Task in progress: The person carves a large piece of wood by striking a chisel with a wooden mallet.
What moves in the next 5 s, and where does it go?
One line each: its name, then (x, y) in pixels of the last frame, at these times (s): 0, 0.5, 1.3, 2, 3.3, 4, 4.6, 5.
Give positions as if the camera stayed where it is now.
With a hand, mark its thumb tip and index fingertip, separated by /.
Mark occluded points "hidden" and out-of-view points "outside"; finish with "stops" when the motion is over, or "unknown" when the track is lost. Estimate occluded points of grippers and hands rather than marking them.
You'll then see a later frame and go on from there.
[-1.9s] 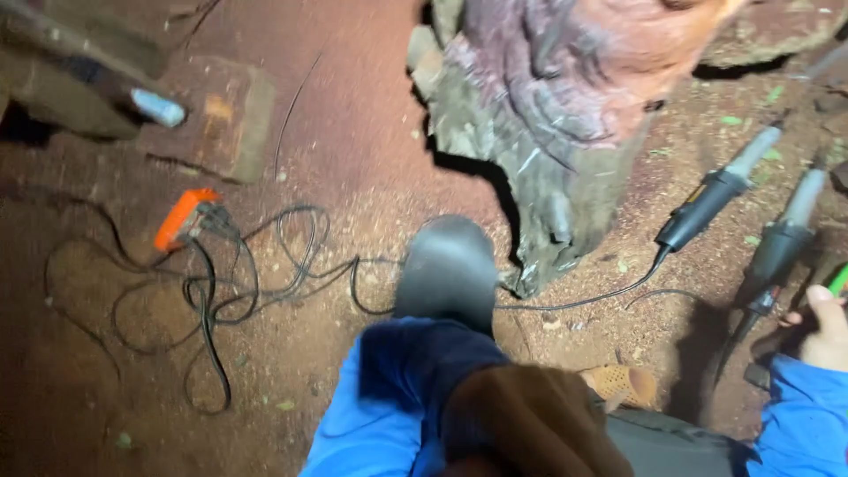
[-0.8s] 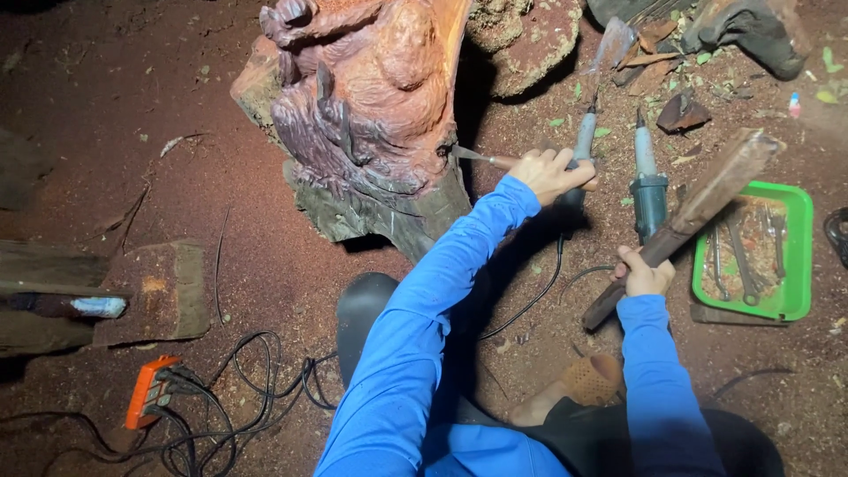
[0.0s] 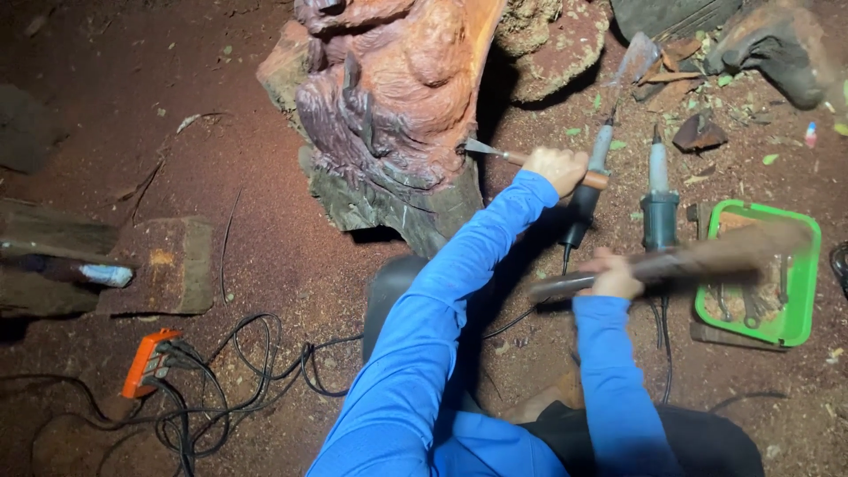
wood-handled metal chisel: (530, 162) (522, 159) (542, 188) (535, 172) (535, 163) (521, 187) (532, 177) (531, 171)
long wooden club mallet: (676, 264) (595, 220) (661, 236) (704, 270) (641, 267) (619, 243) (695, 294) (679, 307)
left hand: (582, 165)/(574, 165) (571, 160)/(564, 162) (583, 202)/(581, 197) (578, 193)/(574, 178) (572, 184)/(570, 164) (579, 200)/(570, 187) (570, 218)/(572, 192) (569, 199)/(569, 178)
right hand: (598, 249)/(620, 264) (565, 251)/(570, 254) (601, 256)/(610, 256) (631, 268)/(646, 275) (572, 258)/(598, 273) (548, 261)/(558, 268) (607, 267)/(615, 275) (586, 268)/(590, 276)

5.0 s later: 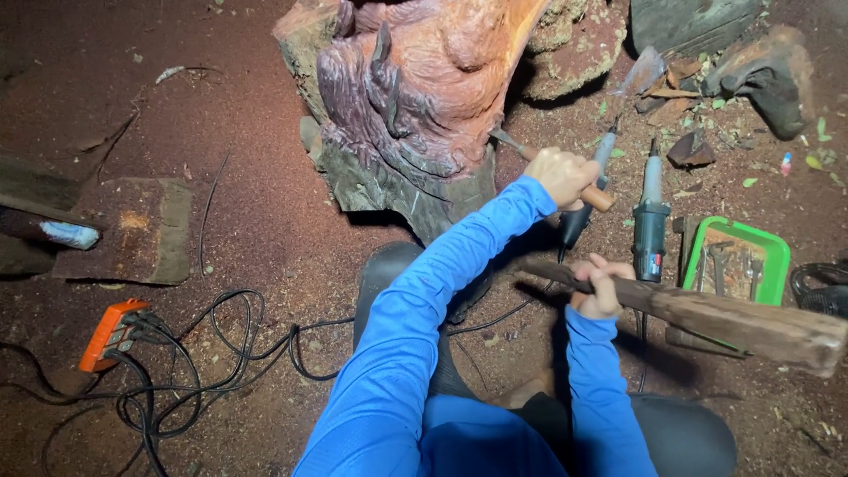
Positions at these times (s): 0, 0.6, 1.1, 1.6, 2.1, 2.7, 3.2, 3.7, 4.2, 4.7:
wood-handled metal chisel: (547, 167) (546, 156) (533, 140) (542, 157) (551, 174) (543, 170) (544, 167) (545, 164) (540, 163) (542, 176)
long wooden club mallet: (682, 310) (651, 242) (590, 227) (659, 231) (698, 263) (618, 232) (655, 244) (683, 309) (608, 223) (678, 260)
left hand: (580, 199)/(585, 177) (585, 188)/(583, 164) (574, 185)/(571, 158) (639, 375)/(611, 377) (585, 221)/(598, 196) (590, 192)/(583, 181) (582, 200)/(581, 178) (595, 191)/(581, 174) (573, 200)/(575, 172) (579, 213)/(583, 191)
right hand: (595, 267)/(599, 275) (574, 255)/(577, 269) (554, 266)/(555, 273) (600, 248)/(628, 246) (610, 272)/(619, 284) (557, 276)/(558, 288) (570, 267)/(572, 278) (590, 266)/(586, 271) (553, 274)/(556, 280) (592, 278)/(596, 288)

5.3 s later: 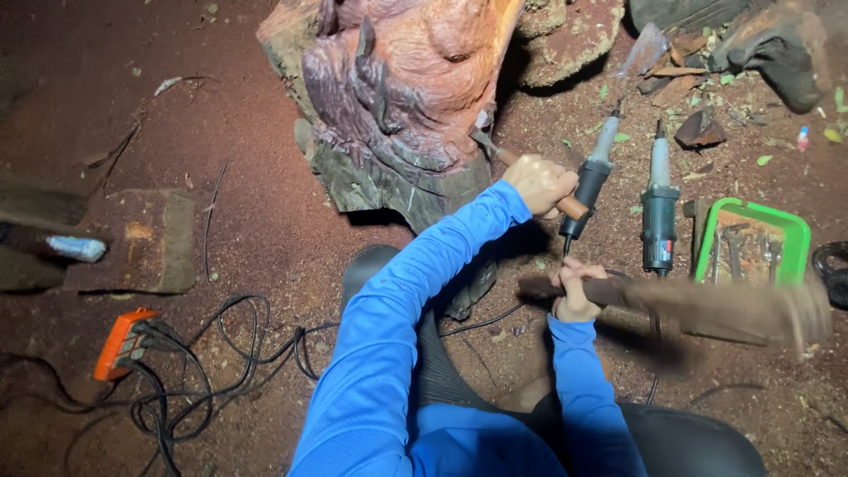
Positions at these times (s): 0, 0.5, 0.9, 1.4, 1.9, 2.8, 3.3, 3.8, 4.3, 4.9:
wood-handled metal chisel: (527, 174) (512, 161) (537, 169) (538, 159) (527, 147) (551, 174) (539, 147) (530, 159) stops
long wooden club mallet: (676, 299) (570, 230) (681, 248) (616, 216) (612, 207) (724, 294) (666, 205) (624, 202) (680, 262) (706, 300)
left hand: (561, 205)/(562, 187) (547, 195)/(548, 178) (601, 185)/(581, 182) (592, 188)/(579, 173) (586, 162)/(570, 156) (603, 187)/(584, 186) (593, 169)/(581, 163) (580, 182)/(566, 169) (582, 185)/(569, 168) (586, 193)/(568, 169)
right hand: (557, 262)/(559, 271) (532, 274)/(533, 287) (583, 268)/(589, 278) (565, 257)/(573, 259) (570, 259)/(578, 262) (627, 266)/(635, 276) (592, 261)/(601, 269) (572, 260)/(580, 265) (560, 260)/(567, 269) (580, 266)/(588, 275)

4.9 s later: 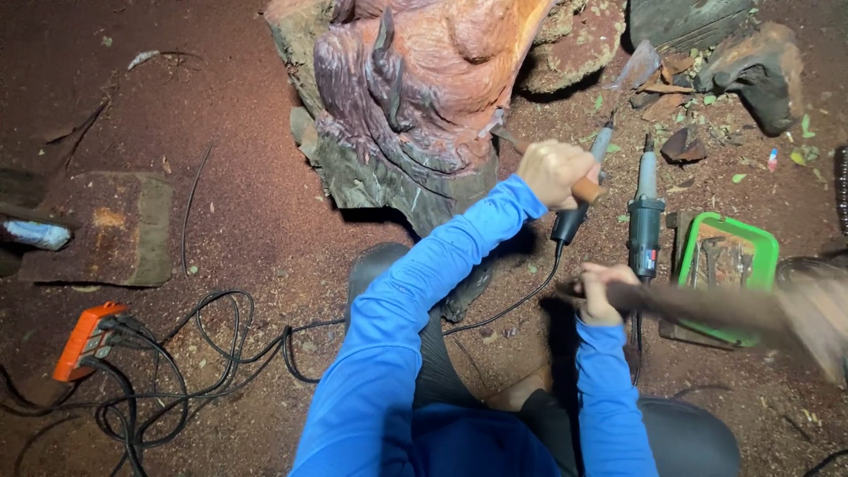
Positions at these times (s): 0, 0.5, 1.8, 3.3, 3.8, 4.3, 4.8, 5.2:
wood-handled metal chisel: (543, 162) (541, 160) (533, 169) (537, 196) (528, 186) (533, 181) (534, 183) (515, 168)
long wooden club mallet: (709, 307) (619, 207) (691, 290) (646, 255) (608, 246) (612, 273) (670, 273) (603, 243)
left hand: (600, 201)/(582, 176) (595, 189)/(583, 172) (590, 194)/(571, 182) (571, 236)/(577, 216) (566, 220)/(568, 205) (567, 215)/(572, 200) (576, 212)/(578, 197) (559, 204)/(564, 182)
right hand: (588, 271)/(595, 280) (570, 270)/(577, 276) (581, 268)/(591, 281) (568, 277)/(573, 283) (543, 278)/(544, 288) (533, 282)/(535, 294) (595, 271)/(610, 276) (560, 271)/(570, 269)

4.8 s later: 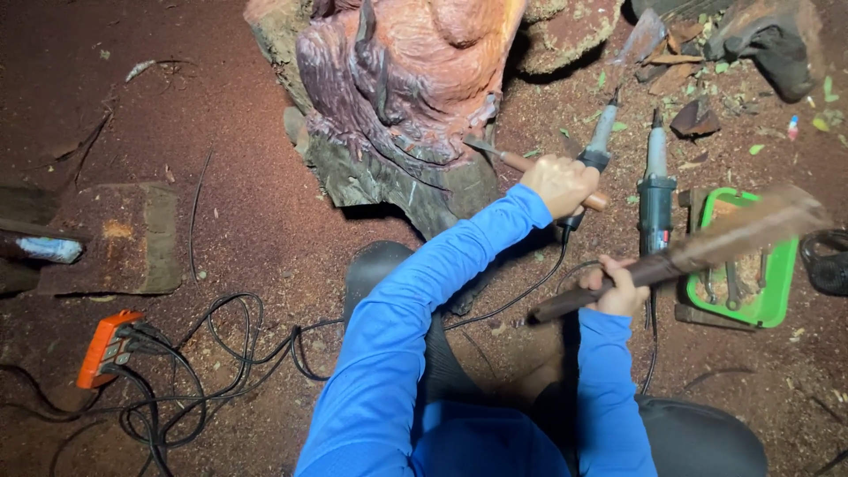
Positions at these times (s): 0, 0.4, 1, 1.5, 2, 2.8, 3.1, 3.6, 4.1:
wood-handled metal chisel: (534, 170) (514, 155) (519, 160) (489, 150) (519, 169) (512, 169) (516, 167) (519, 184) (509, 179)
long wooden club mallet: (682, 258) (610, 229) (609, 226) (571, 216) (742, 279) (623, 218) (677, 255) (627, 253) (684, 257)
left hand: (580, 198)/(581, 182) (562, 190)/(565, 168) (570, 192)/(571, 172) (550, 173)/(546, 159) (590, 175)/(565, 181) (581, 176)/(561, 180) (583, 170)/(563, 179) (581, 202)/(569, 193) (562, 176)/(548, 178)
right hand: (602, 259)/(619, 264) (566, 260)/(576, 257) (561, 260)/(580, 254) (542, 267)/(555, 267) (644, 271)/(652, 275) (592, 265)/(608, 260) (599, 263)/(614, 262) (578, 300)/(602, 287) (614, 275)/(610, 258)

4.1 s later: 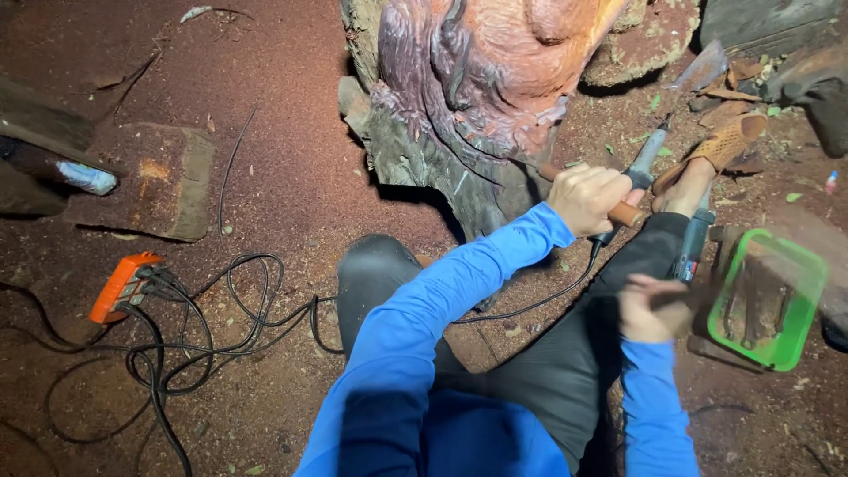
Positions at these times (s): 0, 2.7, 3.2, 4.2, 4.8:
wood-handled metal chisel: (575, 187) (543, 190) (530, 179) (558, 192) (559, 189)
long wooden club mallet: (722, 291) (632, 246) (637, 243) (751, 386) (716, 342)
left hand: (632, 192)/(616, 192) (593, 216)/(591, 192) (571, 213)/(569, 201) (605, 202)/(590, 201) (608, 214)/(591, 197)
right hand: (647, 298)/(644, 282) (576, 302)/(586, 305) (564, 302)/(566, 316) (643, 322)/(657, 329) (583, 300)/(589, 314)

